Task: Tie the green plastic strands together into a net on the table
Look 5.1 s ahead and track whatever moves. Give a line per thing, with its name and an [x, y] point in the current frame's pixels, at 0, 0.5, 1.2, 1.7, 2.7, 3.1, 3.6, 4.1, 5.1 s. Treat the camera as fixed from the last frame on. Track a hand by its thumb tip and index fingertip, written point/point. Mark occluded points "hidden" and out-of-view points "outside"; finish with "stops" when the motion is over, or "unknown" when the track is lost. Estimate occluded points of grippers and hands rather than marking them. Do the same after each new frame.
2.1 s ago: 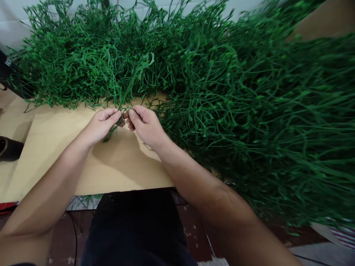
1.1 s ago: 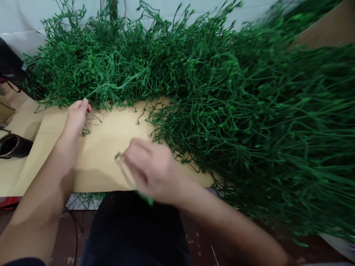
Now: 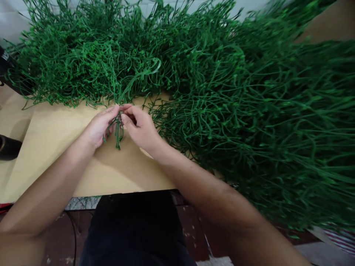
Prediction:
bunch of green plastic strands: [119, 111] [96, 102] [113, 107] [113, 106] [108, 105] [114, 107] [118, 108] [100, 91] [119, 96]
left hand: [121, 103]/[128, 110] [98, 98]/[100, 103] [113, 100]/[118, 108] [115, 100]/[117, 109] [107, 100]/[111, 107] [114, 101]/[117, 111] [120, 106]/[119, 115] [101, 95]/[102, 104] [122, 108]/[123, 115]
right hand: [121, 117]/[120, 121] [98, 177]/[99, 178] [136, 120]/[136, 118] [116, 126]/[120, 130] [156, 131]/[152, 141] [142, 123]/[140, 123] [120, 129]/[126, 136] [92, 215]/[97, 218] [236, 99]/[237, 78]

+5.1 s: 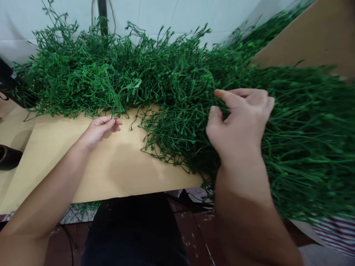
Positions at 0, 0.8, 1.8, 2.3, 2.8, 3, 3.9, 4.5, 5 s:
bunch of green plastic strands: [115, 109] [126, 115] [113, 120] [58, 234] [75, 159] [101, 140] hidden hidden hidden
tangled bunch of green plastic strands: hidden hidden hidden hidden hidden hidden hidden [100, 90] [68, 105]
left hand: [118, 119]/[119, 125] [131, 145]/[131, 149] [114, 122]/[117, 121] [43, 237]/[56, 218] [69, 161]/[65, 165] [109, 159]/[103, 154] [50, 203]/[51, 201] [106, 91]/[106, 102] [65, 110]/[61, 129]
right hand: [209, 112]/[208, 96] [130, 132]/[129, 139] [123, 145]/[127, 152] [121, 153]/[118, 155] [120, 152]/[118, 155] [120, 153]/[119, 156] [120, 153]/[117, 156] [119, 147]/[116, 150] [117, 145]/[121, 151]

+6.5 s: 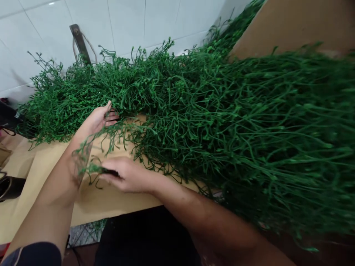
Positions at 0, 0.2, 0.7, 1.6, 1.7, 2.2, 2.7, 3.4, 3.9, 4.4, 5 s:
tangled bunch of green plastic strands: [97, 151] [105, 143] [101, 156] [89, 144] [92, 144] [95, 150] [109, 151] [100, 150] [96, 151] [95, 149] [102, 153]
left hand: [112, 103]/[117, 110] [103, 114]/[107, 120] [106, 149]/[106, 145] [79, 141]/[85, 140] [82, 141]/[88, 142] [89, 145]/[93, 144] [106, 151]/[107, 145] [95, 149]/[93, 146] [91, 151]/[89, 147] [93, 150]/[92, 147] [103, 152]/[99, 151]
right hand: [102, 177]/[109, 180] [107, 157]/[118, 160] [96, 176]/[101, 172] [120, 144]/[122, 144] [127, 140]/[129, 139] [111, 156]/[111, 150] [112, 145]/[119, 149] [107, 154]/[111, 150] [108, 150]/[106, 134] unknown

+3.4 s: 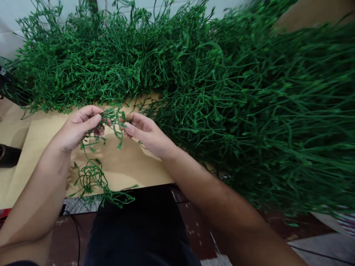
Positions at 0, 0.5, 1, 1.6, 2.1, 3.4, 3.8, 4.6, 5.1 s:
tangled bunch of green plastic strands: [110, 120] [107, 121] [103, 120] [113, 125] [113, 126] [111, 123] [118, 129] [123, 133] [113, 123]
left hand: [106, 118]/[101, 116] [102, 119]/[97, 116] [101, 120]/[98, 118] [113, 124]/[106, 124] [114, 124]/[109, 123] [105, 124]/[109, 122] [120, 126]/[119, 133] [118, 131]/[120, 134] [111, 120]/[111, 125]
right hand: [120, 126]/[122, 123] [114, 125]/[112, 107] unknown

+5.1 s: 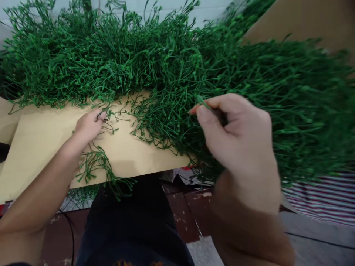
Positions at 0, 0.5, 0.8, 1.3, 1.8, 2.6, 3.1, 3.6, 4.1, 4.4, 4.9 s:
tangled bunch of green plastic strands: [108, 118] [115, 121] [115, 124] [119, 121] [121, 121] [114, 125] [111, 122] [121, 125] [122, 126] stops
left hand: [106, 115]/[105, 120] [116, 121]/[113, 129] [116, 119]/[113, 127] [116, 118]/[114, 119] [120, 118]/[120, 122] [116, 113]/[110, 122] [110, 115]/[107, 120] [121, 120]/[120, 125] stops
right hand: [205, 115]/[201, 122] [116, 128]/[119, 117] [116, 125]/[125, 128] [133, 112]/[138, 118] [120, 125]/[128, 127] [115, 138]/[122, 140] [128, 137]/[126, 138] [128, 123]/[131, 120] [130, 125]/[134, 129] [120, 126]/[126, 127] [133, 115]/[135, 120]

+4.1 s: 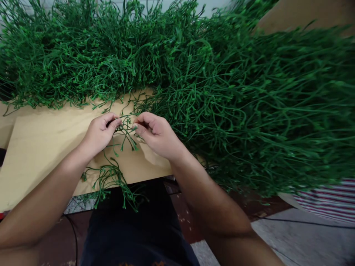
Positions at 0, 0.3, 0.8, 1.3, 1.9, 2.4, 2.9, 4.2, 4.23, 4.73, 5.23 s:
tangled bunch of green plastic strands: [124, 128] [123, 127] [126, 126] [125, 135] [121, 127] [121, 126] [122, 125] [126, 127] [126, 127] [106, 128] [112, 131]
left hand: [120, 121]/[120, 127] [122, 121]/[121, 127] [122, 122]/[121, 127] [121, 126]/[122, 133] [118, 121]/[115, 128] [121, 121]/[120, 125] [119, 116]/[116, 123] [125, 123]/[126, 125] [126, 122]/[126, 125] [109, 108]/[107, 117] [122, 113]/[119, 122]
right hand: [133, 127]/[138, 132] [122, 129]/[129, 129] [137, 116]/[138, 121] [134, 135]/[145, 143] [216, 104]/[219, 89] [124, 125]/[124, 123] [133, 115]/[134, 127] [133, 114]/[132, 130] [132, 115]/[132, 130] [125, 144]/[131, 157] [178, 121]/[163, 122]

